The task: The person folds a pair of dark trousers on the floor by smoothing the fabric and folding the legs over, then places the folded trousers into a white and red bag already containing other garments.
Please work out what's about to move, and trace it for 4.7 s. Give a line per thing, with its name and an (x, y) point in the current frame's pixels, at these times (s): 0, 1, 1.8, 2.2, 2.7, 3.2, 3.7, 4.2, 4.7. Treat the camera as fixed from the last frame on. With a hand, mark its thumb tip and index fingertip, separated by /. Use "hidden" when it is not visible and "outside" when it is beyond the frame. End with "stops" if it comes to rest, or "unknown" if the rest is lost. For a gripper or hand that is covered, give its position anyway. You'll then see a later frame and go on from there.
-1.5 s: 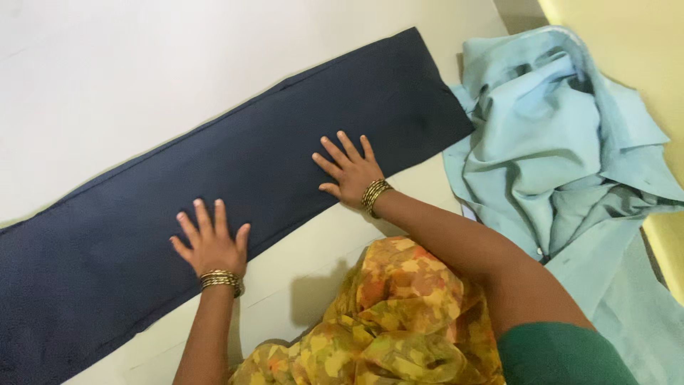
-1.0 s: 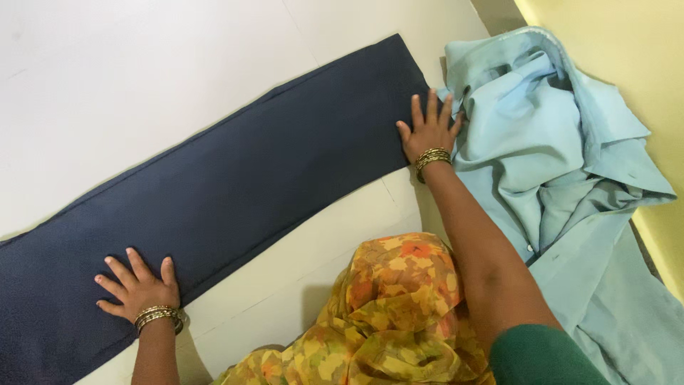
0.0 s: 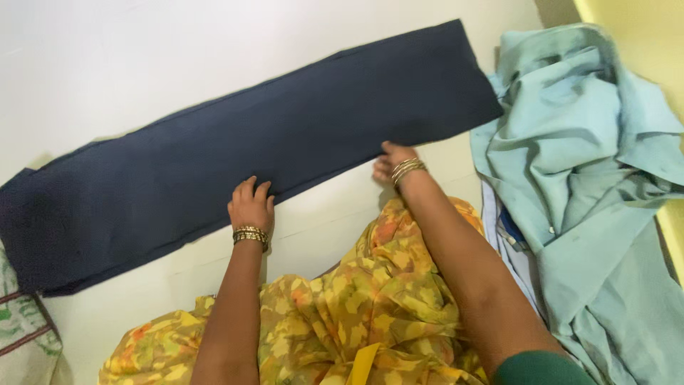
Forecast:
dark navy trousers: (246, 148) (236, 181) (169, 193) (159, 200) (168, 201) (180, 211) (206, 182) stops
left hand: (271, 199)/(267, 183) (274, 237)/(275, 218) (192, 194)/(225, 186) (198, 189)/(223, 185) (245, 204)/(216, 194) (253, 213)/(231, 189) (270, 202)/(249, 180) (266, 200)/(256, 177) (275, 197)/(263, 173)
right hand: (384, 141)/(380, 150) (485, 114)/(484, 112) (258, 193)/(234, 172) (255, 210)/(229, 199) (357, 165)/(381, 143) (335, 162)/(338, 138) (254, 178)/(248, 154) (256, 167)/(254, 138) (333, 113)/(341, 87)

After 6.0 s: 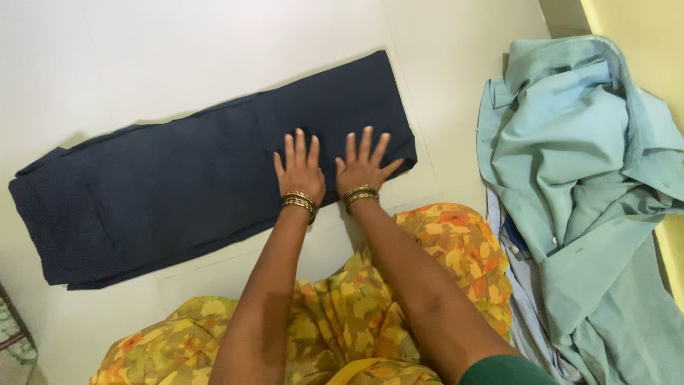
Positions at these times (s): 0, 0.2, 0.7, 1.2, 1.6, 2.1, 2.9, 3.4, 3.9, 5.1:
dark navy trousers: (219, 173) (219, 173) (219, 173) (219, 173) (219, 173) (219, 173) (219, 173) (219, 173) (219, 173) (219, 198)
left hand: (316, 166)/(310, 136) (317, 175)/(307, 149) (287, 179)/(264, 157) (293, 178)/(278, 153) (298, 186)/(279, 159) (291, 185)/(275, 154) (288, 182)/(280, 156) (288, 184)/(280, 158) (284, 203)/(272, 179) (288, 216)/(278, 197)
right hand: (337, 158)/(351, 133) (315, 171)/(315, 144) (367, 144)/(395, 127) (283, 181)/(286, 155) (257, 139)/(258, 111) (277, 153)/(271, 128) (306, 108)/(310, 80) (363, 110)/(376, 84) (302, 196)/(299, 168) (421, 168)/(423, 152)

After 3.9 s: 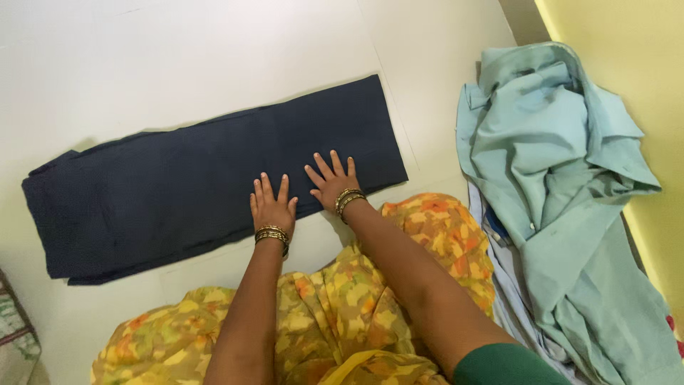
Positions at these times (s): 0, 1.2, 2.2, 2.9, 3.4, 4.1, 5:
dark navy trousers: (217, 182) (237, 192) (261, 177) (264, 173) (203, 186) (223, 179) (228, 191)
left hand: (296, 196)/(284, 176) (298, 213)/(287, 197) (297, 215)/(283, 189) (311, 209)/(302, 181) (281, 179)/(278, 171) (161, 172)/(199, 177) (199, 210)/(166, 200)
right hand: (311, 191)/(308, 167) (416, 162)/(418, 148) (314, 162)/(315, 151) (381, 114)/(363, 88) (252, 135)/(223, 108) (202, 193)/(182, 171) (373, 187)/(373, 144)

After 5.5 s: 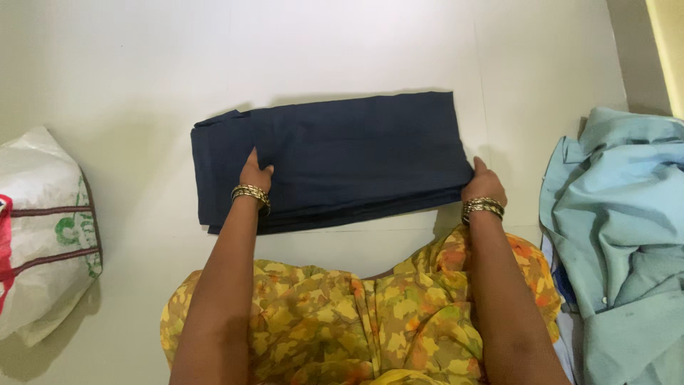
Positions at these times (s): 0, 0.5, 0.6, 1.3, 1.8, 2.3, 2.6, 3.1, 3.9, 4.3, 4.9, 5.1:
dark navy trousers: (331, 163) (334, 159) (337, 158) (342, 154) (361, 145) stops
left hand: (271, 167)/(255, 145) (288, 184)/(247, 144) (288, 182)/(250, 140) (287, 171)/(289, 148) (312, 166)/(306, 143) (365, 170)/(353, 148) (347, 167)/(329, 146) (370, 179)/(367, 153) (387, 184)/(372, 157) (389, 185)/(370, 155) (370, 183)/(359, 159) (357, 181)/(337, 159)
right hand: (475, 187)/(477, 159) (432, 171)/(430, 148) (379, 177)/(374, 166) (338, 131)/(344, 109) (454, 123)/(475, 110) (362, 182)/(365, 158) (420, 161)/(443, 148) (388, 168)/(404, 149) (412, 111)/(425, 90) (462, 125)/(482, 110) (375, 181)/(383, 161) (414, 175)/(434, 160)

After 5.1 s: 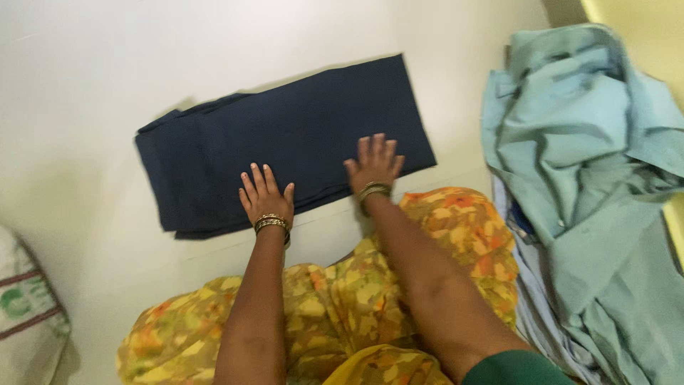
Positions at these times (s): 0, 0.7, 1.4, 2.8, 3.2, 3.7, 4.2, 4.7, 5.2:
dark navy trousers: (286, 148) (286, 148) (286, 148) (286, 148) (286, 148) (282, 171) (278, 179) (276, 177) (280, 163)
left hand: (291, 183)/(265, 165) (290, 184)/(269, 163) (309, 181)/(297, 155) (291, 154)/(264, 136) (277, 187)/(247, 169) (242, 216)/(198, 213) (283, 213)/(269, 192) (319, 224)/(291, 191) (352, 209)/(334, 176)
right hand: (349, 160)/(366, 137) (313, 195)/(311, 162) (309, 175)/(297, 153) (327, 133)/(339, 106) (311, 188)/(315, 159) (359, 187)/(379, 162) (261, 195)/(288, 173) (318, 155)/(316, 136) (398, 132)/(400, 111)

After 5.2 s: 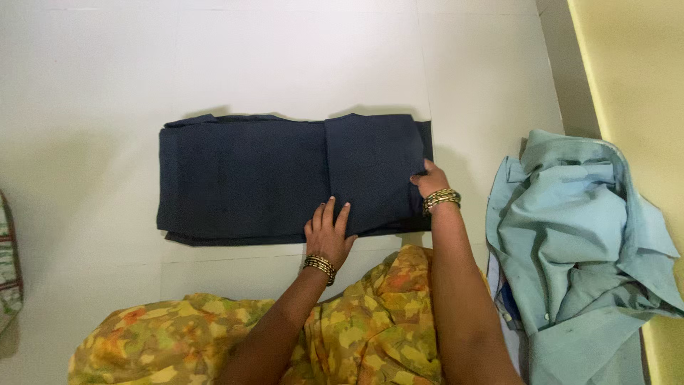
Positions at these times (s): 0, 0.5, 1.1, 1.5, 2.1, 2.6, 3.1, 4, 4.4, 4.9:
left hand: (355, 239)/(347, 203) (365, 231)/(359, 197) (341, 216)/(347, 190) (353, 221)/(343, 187) (354, 215)/(365, 200) (359, 218)/(375, 206) (367, 211)/(358, 182) (371, 218)/(358, 186) (365, 218)/(355, 184) (368, 208)/(348, 177)
right hand: (412, 179)/(418, 161) (420, 162)/(425, 150) (425, 160)/(434, 132) (425, 160)/(447, 121) (426, 166)/(431, 139) (432, 175)/(440, 137) (347, 205)/(344, 185) (391, 145)/(408, 124) (343, 190)/(353, 170) (415, 184)/(448, 185)

